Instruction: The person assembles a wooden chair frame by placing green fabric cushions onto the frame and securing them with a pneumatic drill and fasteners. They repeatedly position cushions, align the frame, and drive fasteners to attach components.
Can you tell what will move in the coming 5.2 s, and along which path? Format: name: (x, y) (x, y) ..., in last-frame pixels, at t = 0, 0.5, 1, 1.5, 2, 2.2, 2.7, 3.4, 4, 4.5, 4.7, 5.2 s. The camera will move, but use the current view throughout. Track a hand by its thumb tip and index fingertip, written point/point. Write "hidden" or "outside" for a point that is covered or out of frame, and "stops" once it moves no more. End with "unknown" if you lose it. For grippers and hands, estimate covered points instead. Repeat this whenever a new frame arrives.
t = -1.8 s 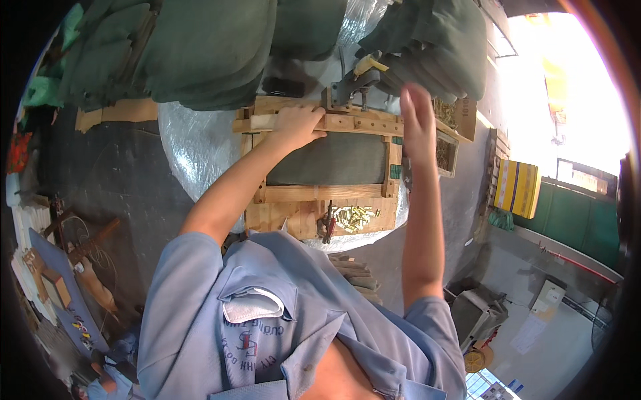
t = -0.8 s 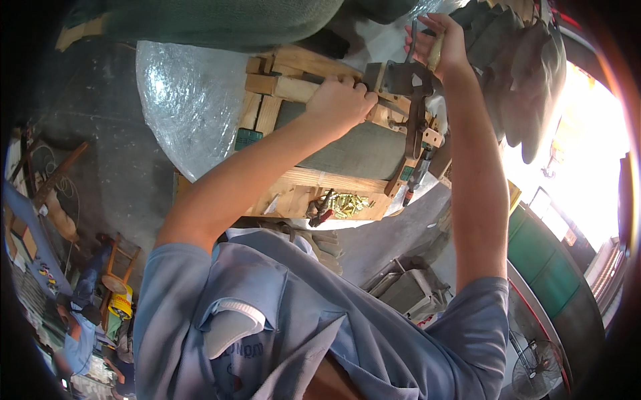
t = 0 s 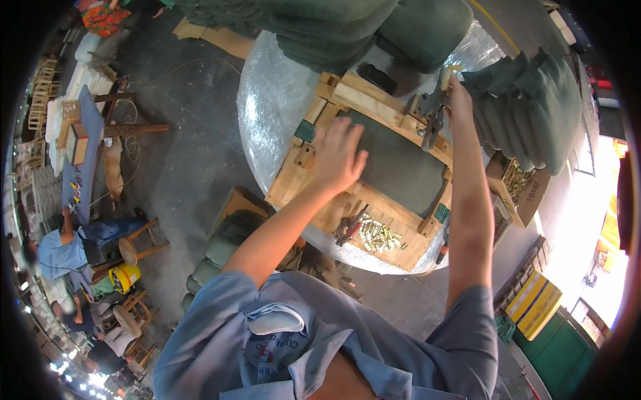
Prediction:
toggle clamp with yellow handle: (439, 103) (440, 102) (440, 102) (440, 102) (440, 102) (440, 102) (425, 94) (420, 96) (438, 102) (439, 108) (439, 107) (451, 111)
wooden jig frame: (393, 118) (401, 122) (400, 143) (406, 135) (398, 119) (430, 141) (427, 139) (430, 142) (440, 147) (435, 148) stops
left hand: (361, 148)/(357, 123) (316, 103)/(307, 105) (304, 106)/(292, 113) (307, 100)/(295, 105) (289, 79)/(286, 82) (360, 36)/(353, 32) (454, 47)/(444, 53) (439, 45)/(430, 56) (449, 35)/(442, 51) (450, 42)/(443, 57) (450, 41)/(443, 57) (457, 35)/(450, 58)
right hand: (455, 78)/(451, 82) (459, 184)/(459, 190) (456, 189)/(455, 193) (456, 183)/(455, 188) (450, 176)/(454, 179) (451, 177)/(454, 182) (450, 178)/(455, 182) (449, 178)/(454, 183) (448, 182)/(470, 184) (451, 180)/(463, 172) (451, 182)/(462, 174) (459, 188)/(471, 181)

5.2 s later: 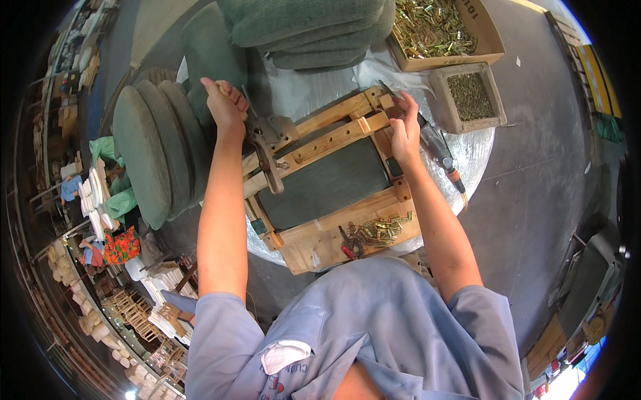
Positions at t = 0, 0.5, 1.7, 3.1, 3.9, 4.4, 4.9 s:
wooden jig frame: (312, 152) (305, 155) (312, 146) (298, 151) stops
left hand: (201, 79)/(226, 91) (185, 81)/(216, 97) (213, 163)/(208, 163) (333, 304)/(344, 300) outside outside outside
right hand: (394, 118)/(399, 94) (392, 104)/(397, 96) (406, 121)/(405, 116) (393, 244)/(392, 237) (388, 238)/(390, 235) (376, 240)/(379, 239) (375, 239)/(376, 236)

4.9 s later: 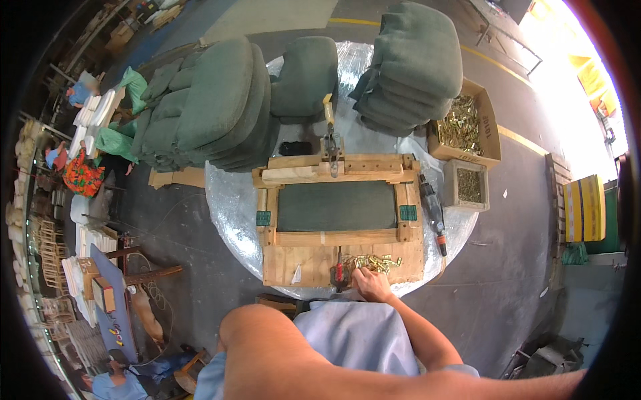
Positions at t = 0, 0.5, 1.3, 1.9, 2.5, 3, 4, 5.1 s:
small brass bracket: hidden hidden (367, 203) (367, 203) (367, 203) (367, 203) (317, 210) (286, 197)
left hand: outside (390, 384)/(420, 374) (400, 349)/(432, 342) (392, 343)/(428, 337) (333, 369)/(379, 363) (310, 305)/(354, 290) (224, 307)/(261, 293) (165, 219)/(178, 211)
right hand: (356, 280)/(358, 277) (373, 248)/(376, 247) (400, 194)/(395, 189) (397, 198)/(400, 195) (386, 213)/(395, 223) (383, 240)/(390, 237) (317, 201)/(323, 201) (293, 198)/(295, 191)

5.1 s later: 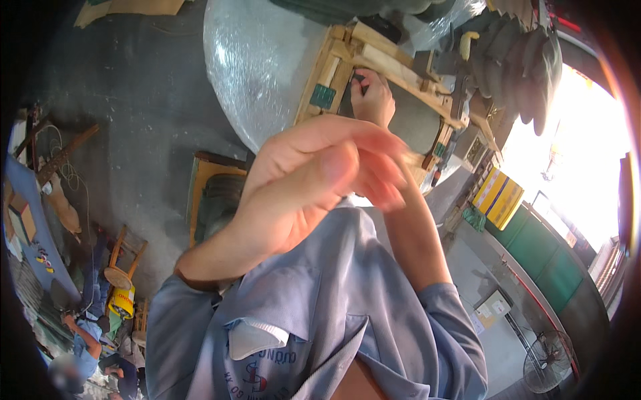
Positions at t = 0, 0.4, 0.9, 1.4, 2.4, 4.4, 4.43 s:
pneumatic screwdriver: (444, 162) (444, 162) (444, 162) (444, 162) (444, 162) (465, 212) (466, 210)
left hand: (349, 163)/(396, 154) (335, 133)/(357, 135) (345, 133)/(362, 137) (340, 103)/(325, 75) (341, 71)/(311, 48) (449, 181)/(434, 176) (443, 178)/(429, 172)
right hand: (358, 84)/(361, 77) (355, 87)/(358, 80) (352, 87)/(353, 96) (363, 130)/(364, 145) (392, 194)/(386, 196) (466, 197)/(470, 195) (468, 195)/(472, 196)

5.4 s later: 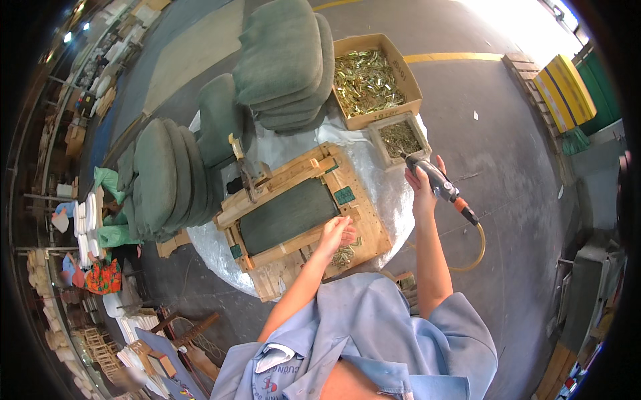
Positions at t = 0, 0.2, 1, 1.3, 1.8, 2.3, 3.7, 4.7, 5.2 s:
pneumatic screwdriver: (441, 184) (435, 198) (389, 244) (383, 242) (386, 237) (393, 229) (368, 170) (341, 156) (362, 176)
handful of small screws: hidden hidden (311, 220) (312, 224) (315, 234) (309, 237) hidden hidden (312, 214)
left hand: (346, 216)/(351, 222) (335, 194)/(346, 202) (288, 204)/(313, 197) (288, 202)/(323, 196) (301, 211)/(321, 211) (315, 222)/(318, 223) (328, 199)/(329, 184) (333, 196)/(331, 183) (303, 206)/(305, 197)
right hand: (419, 170)/(437, 157) (416, 190)/(432, 168) (368, 252)/(382, 206) (363, 251)/(376, 204) (366, 245)/(379, 200) (380, 236)/(388, 196) (346, 173)/(357, 154) (319, 168)/(331, 150) (339, 179)/(353, 159)

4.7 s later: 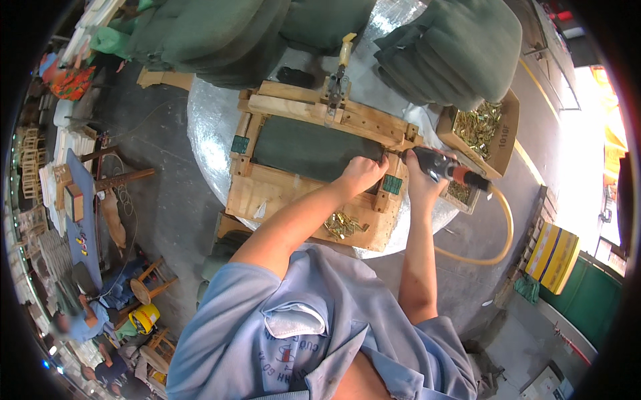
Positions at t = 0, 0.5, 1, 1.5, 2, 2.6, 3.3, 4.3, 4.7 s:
pneumatic screwdriver: (441, 167) (445, 202) (370, 217) (287, 211) (336, 203) (360, 209) (384, 206) (433, 206) (460, 165)
handful of small screws: hidden (347, 170) hidden hidden hidden hidden hidden hidden (302, 249)
left hand: (374, 168)/(382, 157) (347, 157)/(354, 150) (290, 193)/(293, 174) (239, 214)/(242, 201) (265, 230)/(267, 222) (285, 239)/(293, 232) (301, 242)/(303, 236) (348, 248)/(347, 239) (285, 234)/(293, 235)
right hand: (410, 152)/(433, 150) (423, 183)/(448, 180) (351, 211)/(374, 192) (272, 207)/(281, 185) (327, 200)/(324, 186) (353, 206)/(344, 192) (377, 208)/(373, 181) (434, 198)/(421, 192) (430, 159)/(450, 147)

